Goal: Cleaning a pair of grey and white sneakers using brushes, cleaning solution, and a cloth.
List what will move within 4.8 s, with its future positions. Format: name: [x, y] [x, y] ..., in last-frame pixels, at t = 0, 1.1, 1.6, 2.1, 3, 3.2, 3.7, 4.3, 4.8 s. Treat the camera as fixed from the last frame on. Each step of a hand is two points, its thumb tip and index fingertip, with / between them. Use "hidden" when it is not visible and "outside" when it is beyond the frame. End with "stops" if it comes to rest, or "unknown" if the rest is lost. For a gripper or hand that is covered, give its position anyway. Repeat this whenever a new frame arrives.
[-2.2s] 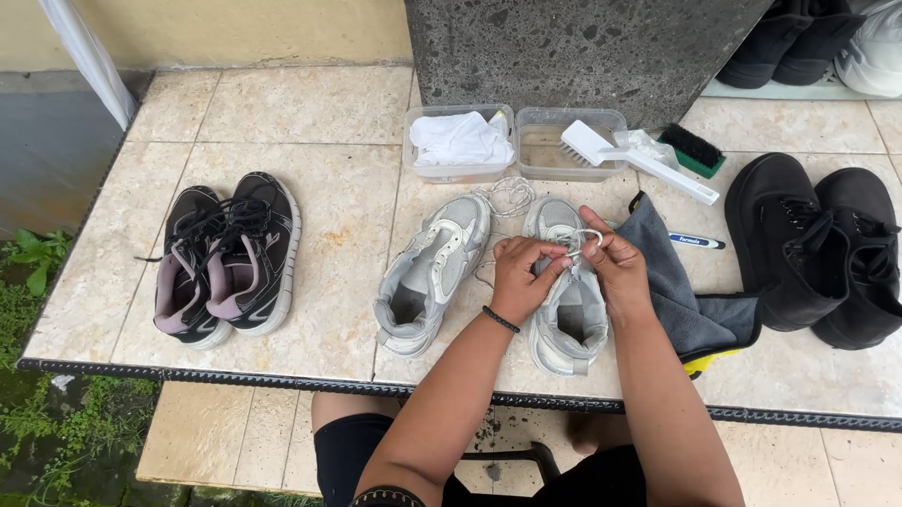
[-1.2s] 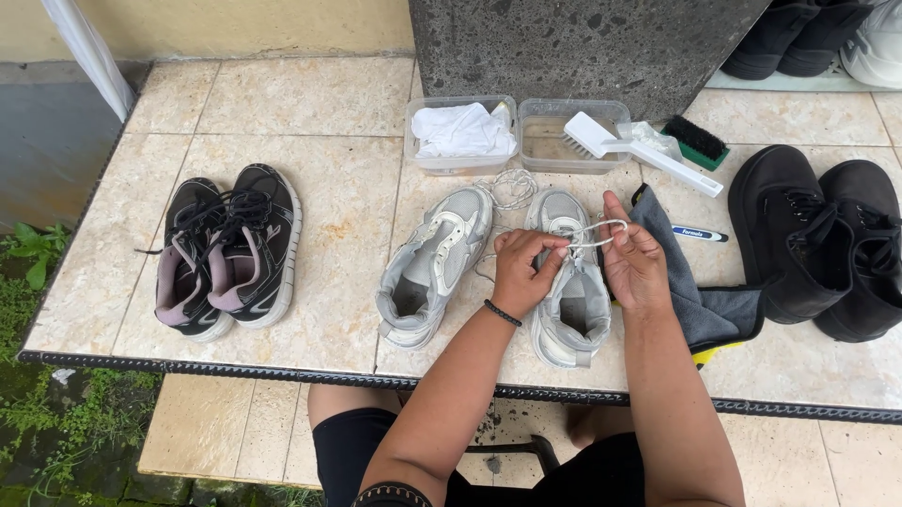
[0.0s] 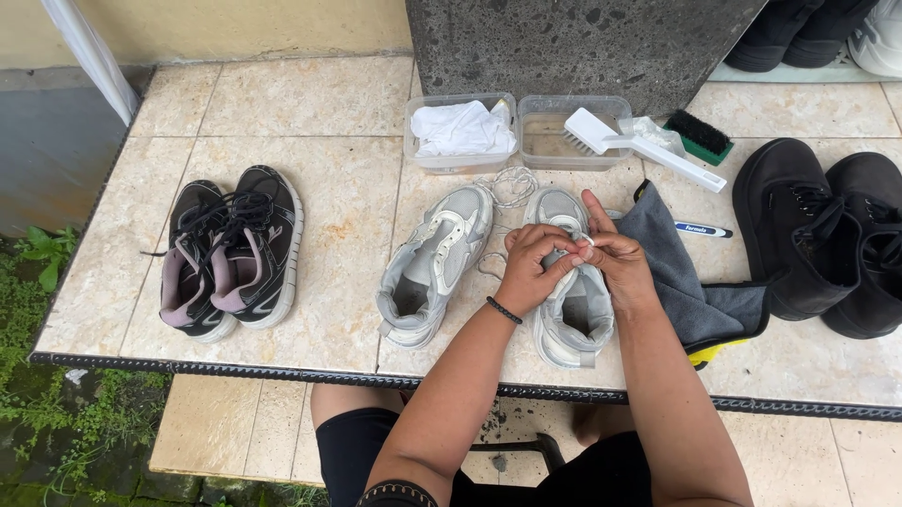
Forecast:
white shoelace: [584, 241] [582, 237] [583, 235] [585, 227] [588, 231] [587, 236] [583, 230] [571, 242] [555, 248]
left hand: [583, 257]/[580, 248] [560, 245]/[557, 247] [556, 246]/[552, 249] [533, 233]/[534, 238] [577, 240]/[579, 234] [566, 234]/[570, 234] [522, 228]/[527, 229] [570, 254]/[554, 213] [512, 232]/[519, 229]
right hand: [577, 250]/[577, 241] [605, 229]/[604, 230] [613, 225]/[612, 224] [626, 222]/[625, 219] [578, 238]/[585, 231] [584, 237]/[588, 231] [619, 229]/[618, 225] [585, 245]/[581, 234] [568, 285]/[573, 228]

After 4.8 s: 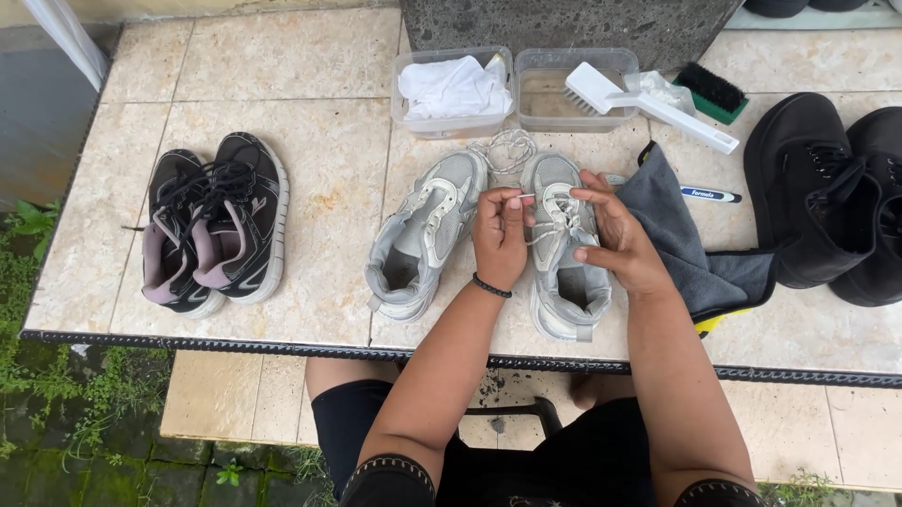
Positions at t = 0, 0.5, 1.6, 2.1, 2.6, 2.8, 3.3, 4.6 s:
white shoelace: [555, 215] [565, 222] [580, 224] stops
left hand: [510, 199]/[517, 195] [549, 242]/[550, 219] [577, 231]/[575, 227] [580, 229]/[580, 231] [575, 229]/[583, 223] [574, 229]/[576, 221] [572, 225]/[586, 217] [584, 245]/[575, 221]
right hand: [568, 255]/[574, 194] [599, 236]/[605, 217] [595, 227]/[599, 225] [597, 220]/[588, 219] [594, 222]/[583, 216] [587, 226]/[581, 217] [584, 231]/[584, 217] [591, 223]/[589, 210]

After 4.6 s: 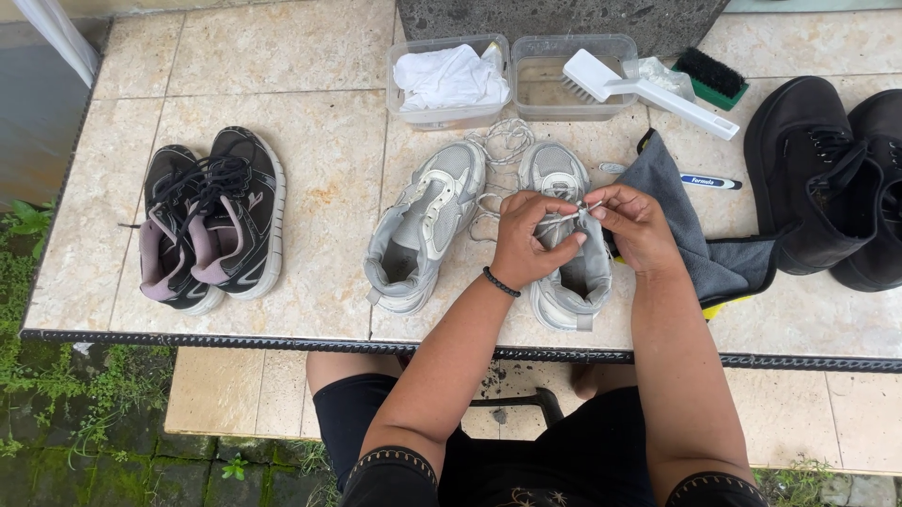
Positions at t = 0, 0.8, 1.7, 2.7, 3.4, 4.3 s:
left hand: [583, 232]/[574, 209] [553, 220]/[569, 209] [546, 202]/[536, 223] [529, 197]/[529, 220] [544, 209]/[537, 215] [550, 205]/[543, 202]
right hand: [590, 210]/[589, 198] [648, 176]/[640, 182] [603, 203]/[603, 197] [595, 214]/[595, 205] [624, 196]/[624, 193] [614, 213]/[613, 206]

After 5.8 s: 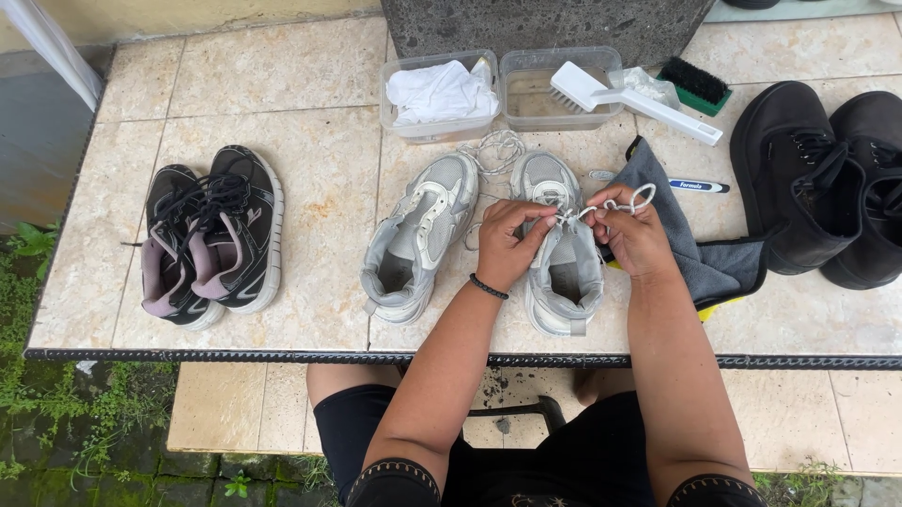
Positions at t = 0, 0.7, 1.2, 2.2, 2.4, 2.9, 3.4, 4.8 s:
left hand: [556, 217]/[556, 209] [555, 216]/[556, 205] [564, 231]/[560, 211] [567, 252]/[545, 224] [547, 249]/[540, 229] [546, 246]/[540, 228] [535, 236]/[532, 238] [544, 213]/[546, 201]
right hand: [595, 214]/[591, 203] [595, 210]/[595, 201] [591, 212]/[598, 197] [575, 246]/[575, 200] [578, 238]/[589, 202] [590, 235]/[591, 218] [579, 231]/[583, 222] [584, 219]/[595, 216]

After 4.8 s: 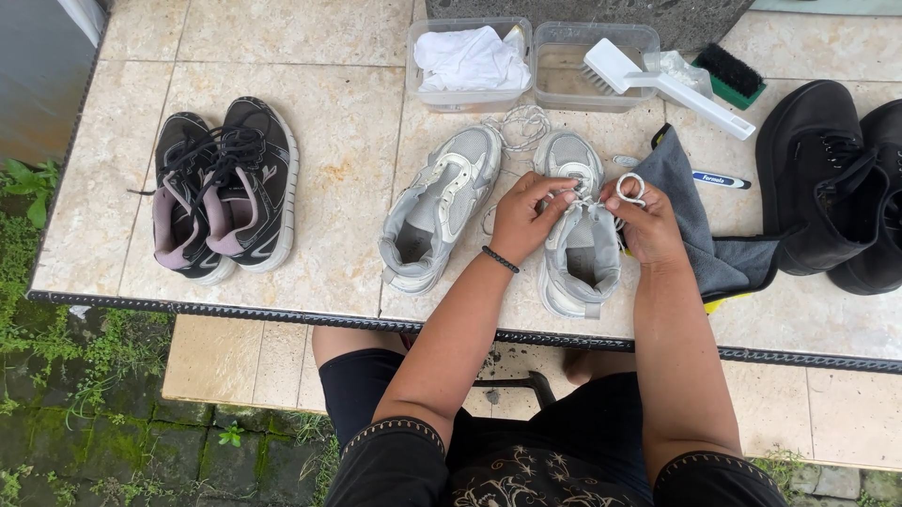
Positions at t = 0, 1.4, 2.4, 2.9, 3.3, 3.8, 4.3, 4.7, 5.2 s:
left hand: [572, 194]/[575, 183] [583, 226]/[565, 198] [556, 216]/[560, 209] [549, 218]/[556, 212] [553, 194]/[565, 198] [575, 201]/[579, 199] [569, 198]/[570, 197] [570, 195]/[576, 190] [563, 231]/[571, 193]
right hand: [608, 204]/[620, 202] [601, 201]/[583, 185] [584, 210]/[590, 189] [596, 213]/[591, 204] [591, 205]/[593, 197] [592, 204]/[606, 202] [594, 209]/[603, 200] [615, 199]/[610, 196] [619, 201]/[604, 200]

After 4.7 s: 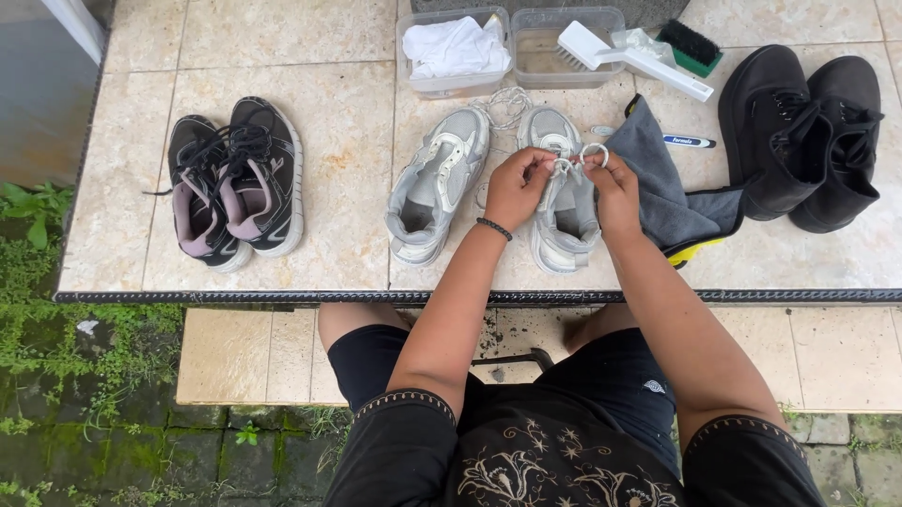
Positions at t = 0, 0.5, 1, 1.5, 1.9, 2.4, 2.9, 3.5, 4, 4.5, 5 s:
white shoelace: [569, 163] [571, 163] [572, 167] [580, 169] [580, 168] [581, 171] [600, 169] [564, 171] [566, 173] [566, 175] [566, 191]
left hand: [551, 161]/[556, 156] [547, 194]/[551, 158] [544, 196]/[546, 163] [548, 196]/[550, 169] [545, 196]/[552, 171] [543, 192]/[551, 171] [541, 192]/[549, 171] [540, 191]/[549, 173] [540, 195]/[548, 177] [542, 194]/[550, 176] [551, 202]/[562, 203]
right hand: [591, 164]/[587, 162] [594, 164]/[581, 164] [593, 166]/[582, 170] [601, 164]/[590, 178] [597, 170]/[586, 178] [605, 175]/[592, 185] [664, 141]/[642, 145] [592, 174]/[576, 163] [603, 167]/[590, 175] [589, 173]/[582, 185] [570, 203]/[565, 199]

